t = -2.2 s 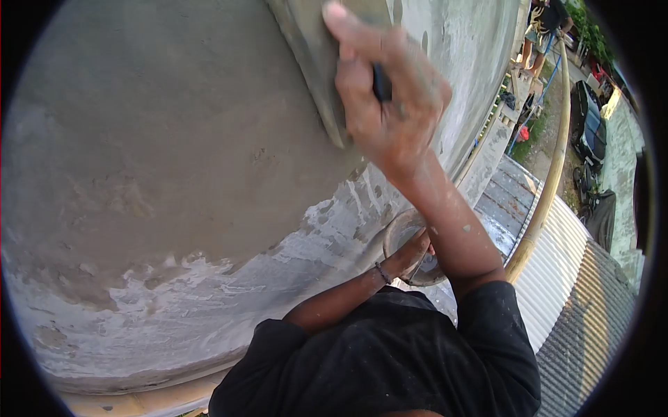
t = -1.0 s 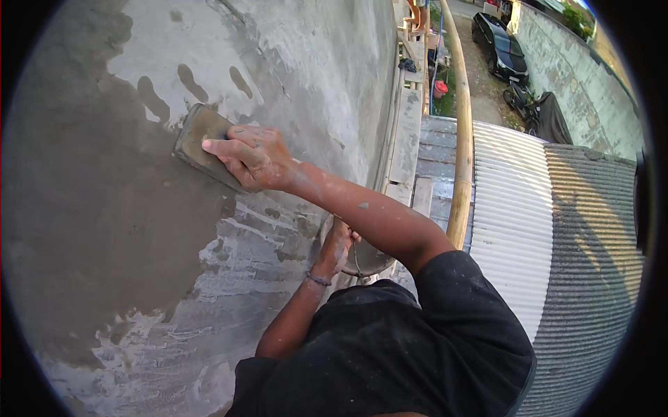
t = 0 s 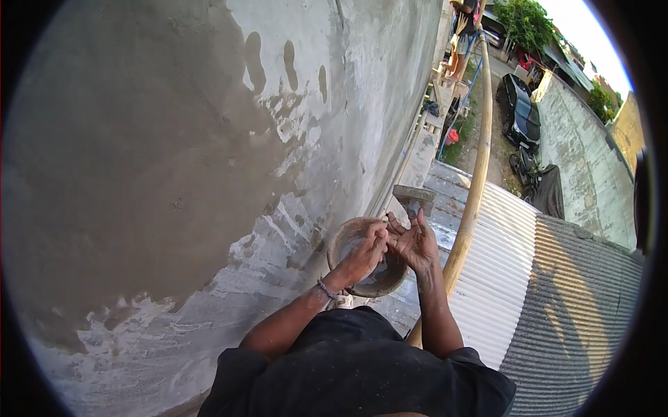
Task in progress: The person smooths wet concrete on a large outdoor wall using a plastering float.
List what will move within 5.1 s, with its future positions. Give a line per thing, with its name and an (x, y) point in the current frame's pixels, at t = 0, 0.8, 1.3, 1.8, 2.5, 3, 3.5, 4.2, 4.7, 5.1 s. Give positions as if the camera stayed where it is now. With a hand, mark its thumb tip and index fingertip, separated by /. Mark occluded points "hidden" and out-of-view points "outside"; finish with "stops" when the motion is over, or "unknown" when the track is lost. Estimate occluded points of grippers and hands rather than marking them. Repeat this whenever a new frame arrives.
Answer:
plastering float with blue handle: (413, 199) (387, 188) (368, 178) (362, 159) (372, 194) (354, 182) (322, 204) (299, 235) (276, 265) (269, 280)
round bucket with wire handle: (367, 257) (374, 259) (366, 246) (372, 244) (374, 271) (361, 264) (374, 272) (363, 283) (368, 278) (362, 276)
left hand: (381, 232)/(386, 226) (387, 254)/(383, 258) (378, 253)/(374, 258) (386, 251)/(381, 256) (389, 279)/(383, 280) (386, 279)/(381, 276) (386, 273)/(386, 263) (385, 273)/(385, 270) (375, 264)/(372, 255) (375, 271)/(372, 260)
right hand: (424, 211)/(403, 206) (393, 189)/(389, 188) (373, 180)/(368, 175) (372, 160)/(365, 153) (380, 191)/(375, 191) (360, 181)/(358, 177) (324, 213)/(319, 200) (309, 236)/(295, 236) (291, 263)/(269, 270) (294, 276)/(272, 281)

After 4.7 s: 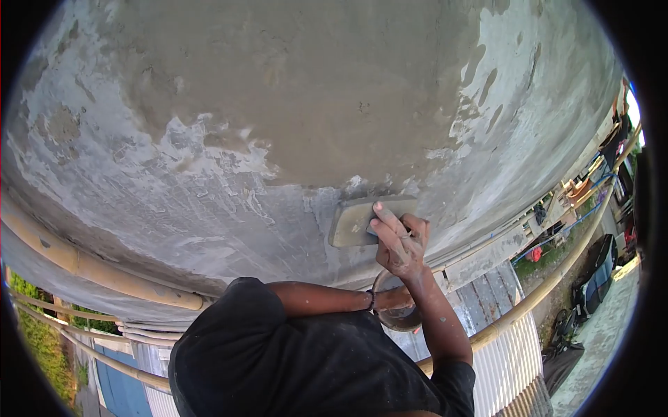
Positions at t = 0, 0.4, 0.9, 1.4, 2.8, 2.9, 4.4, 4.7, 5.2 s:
plastering float with blue handle: (372, 221) (349, 231) (443, 304) hidden (489, 248) (488, 226) outside (456, 91) (436, 147)
round bucket with wire handle: (404, 299) (400, 295) (417, 285) (434, 278) (421, 281) (418, 282) (405, 282) stops
left hand: (420, 293)/(422, 285) (413, 298)/(418, 289) (433, 278)/(435, 283) (449, 268)/(444, 277) (431, 260)/(435, 270) (430, 261)/(434, 270) (426, 270)/(427, 278) (428, 273)/(425, 280) (426, 274)/(423, 282)
right hand: (381, 230)/(367, 219) (368, 244)/(351, 233) (451, 300)/(447, 295) (401, 282)/(405, 277) (499, 253)/(502, 234) (500, 231)/(503, 211) (491, 3)/outside (465, 106)/(464, 62) (440, 160)/(437, 129)

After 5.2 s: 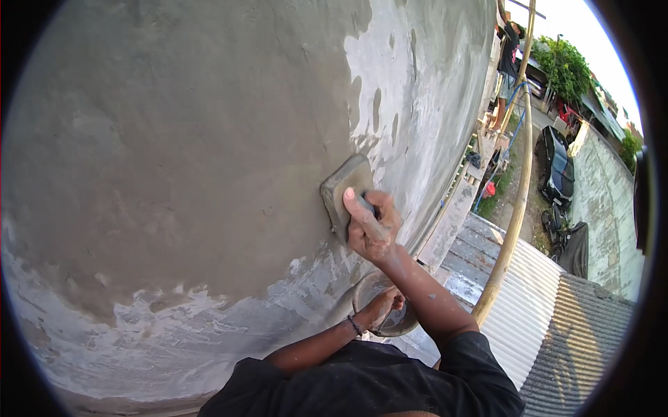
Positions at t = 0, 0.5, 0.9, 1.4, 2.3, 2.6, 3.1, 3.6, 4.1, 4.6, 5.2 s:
plastering float with blue handle: (350, 198) (355, 207) (360, 189) (358, 209) (364, 94) (361, 207) (378, 230) (333, 187) (336, 180) (318, 231) (257, 125)
left hand: (402, 288)/(404, 295) (400, 292)/(402, 297) (398, 292)/(400, 299) (402, 295)/(404, 301) (403, 295)/(408, 297) (401, 294)/(406, 297) (395, 293)/(398, 300) (396, 294)/(400, 301) (403, 295)/(405, 302) (398, 301)/(403, 301) (397, 299)/(399, 306)
right hand: (360, 204)/(343, 184) (366, 207)/(352, 187) (367, 199)/(360, 172) (366, 214)/(354, 192) (368, 126)/(370, 73) (367, 216)/(363, 192) (389, 230)/(390, 202) (342, 207)/(318, 178) (351, 202)/(322, 175) (328, 249)/(305, 233) (283, 138)/(271, 84)

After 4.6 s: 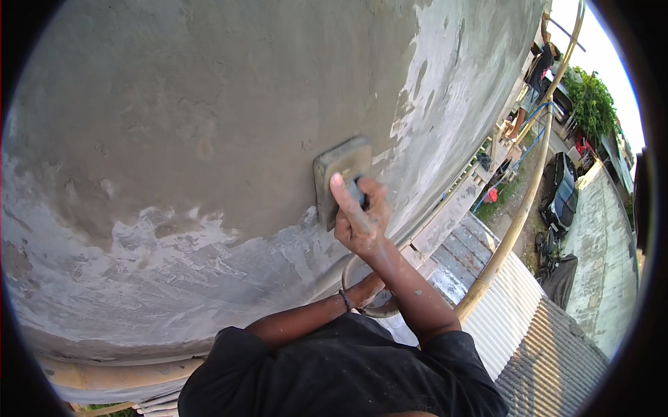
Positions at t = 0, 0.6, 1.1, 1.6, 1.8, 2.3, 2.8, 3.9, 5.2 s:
plastering float with blue handle: (343, 181) (329, 52) (341, 223) (307, 192) (336, 227) (248, 147) (376, 84) hidden (487, 68)
round bucket with wire handle: (377, 284) (380, 285) (375, 282) (375, 282) (378, 283) (378, 285) (386, 284) (401, 273) (390, 282)
left hand: (394, 275)/(398, 276) (394, 272)/(395, 280) (389, 271)/(395, 275) (388, 271)/(391, 275) (392, 274)/(393, 277) (393, 268)/(395, 278) (398, 265)/(398, 270) (409, 262)/(412, 266) (404, 257)/(405, 266)
right hand: (347, 203)/(332, 178) (349, 72)/(356, 18) (352, 225)/(349, 208) (327, 208)/(304, 183) (351, 230)/(333, 216) (294, 170)/(240, 133) (393, 135)/(395, 87) (382, 285)/(381, 283) (517, 87)/(520, 36)

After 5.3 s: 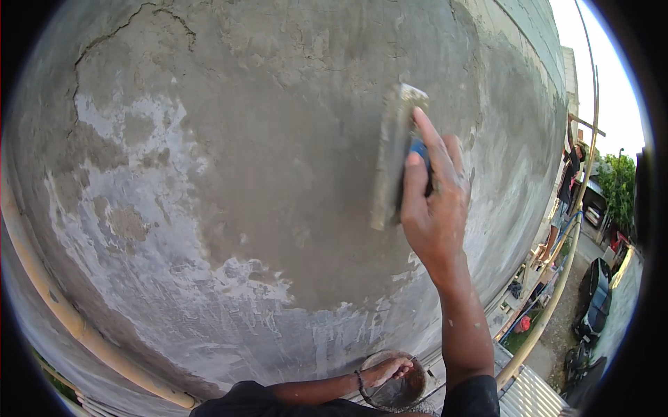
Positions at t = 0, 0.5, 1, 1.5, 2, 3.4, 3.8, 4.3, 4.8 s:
plastering float with blue handle: (399, 156) (322, 112) (303, 38) (308, 54) (279, 160) (375, 242) (423, 388) hidden hidden
round bucket with wire handle: (394, 381) (388, 381) (390, 380) (390, 376) (388, 380) (388, 381) (402, 371) (406, 367) (409, 367)
right hand: (420, 164)/(426, 121) (338, 114)/(328, 75) (312, 16)/(310, 1) (310, 51)/(312, 11) (292, 167)/(275, 115) (393, 251)/(381, 214) (424, 376)/(419, 373) (383, 379)/(383, 376) (390, 379)/(388, 375)

